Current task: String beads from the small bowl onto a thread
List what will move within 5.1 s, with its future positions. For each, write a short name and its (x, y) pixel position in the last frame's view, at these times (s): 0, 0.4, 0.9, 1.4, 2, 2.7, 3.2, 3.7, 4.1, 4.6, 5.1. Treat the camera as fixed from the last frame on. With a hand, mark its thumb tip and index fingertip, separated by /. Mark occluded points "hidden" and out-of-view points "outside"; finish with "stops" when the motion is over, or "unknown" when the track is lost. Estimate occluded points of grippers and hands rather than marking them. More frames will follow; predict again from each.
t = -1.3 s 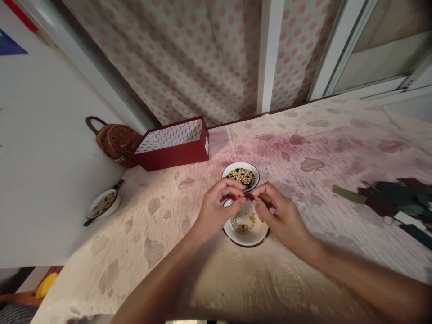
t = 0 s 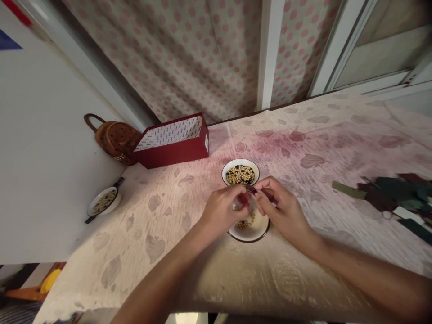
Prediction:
left hand: (247, 205)/(248, 204) (249, 196)/(239, 191) (247, 193)/(240, 187) (246, 202)/(251, 203) (245, 211)/(250, 214) (245, 202)/(247, 200) (247, 196)/(240, 191) (238, 185)/(237, 183) (245, 207)/(247, 209) (243, 208)/(249, 208) (247, 195)/(240, 188)

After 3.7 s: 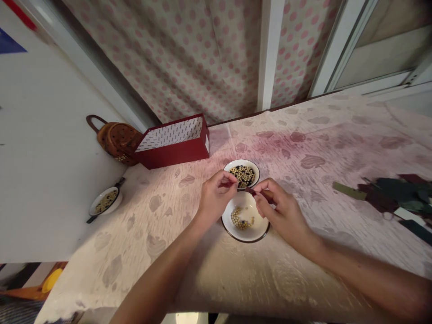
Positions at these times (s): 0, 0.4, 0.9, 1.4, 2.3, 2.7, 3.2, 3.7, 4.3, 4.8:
left hand: (238, 185)/(237, 184) (245, 207)/(247, 209) (243, 208)/(248, 209) (247, 196)/(240, 188) (237, 194)/(241, 191) (241, 207)/(241, 209) (238, 202)/(243, 199) (241, 206)/(245, 208) (244, 210)/(244, 211) (244, 211)/(246, 213)

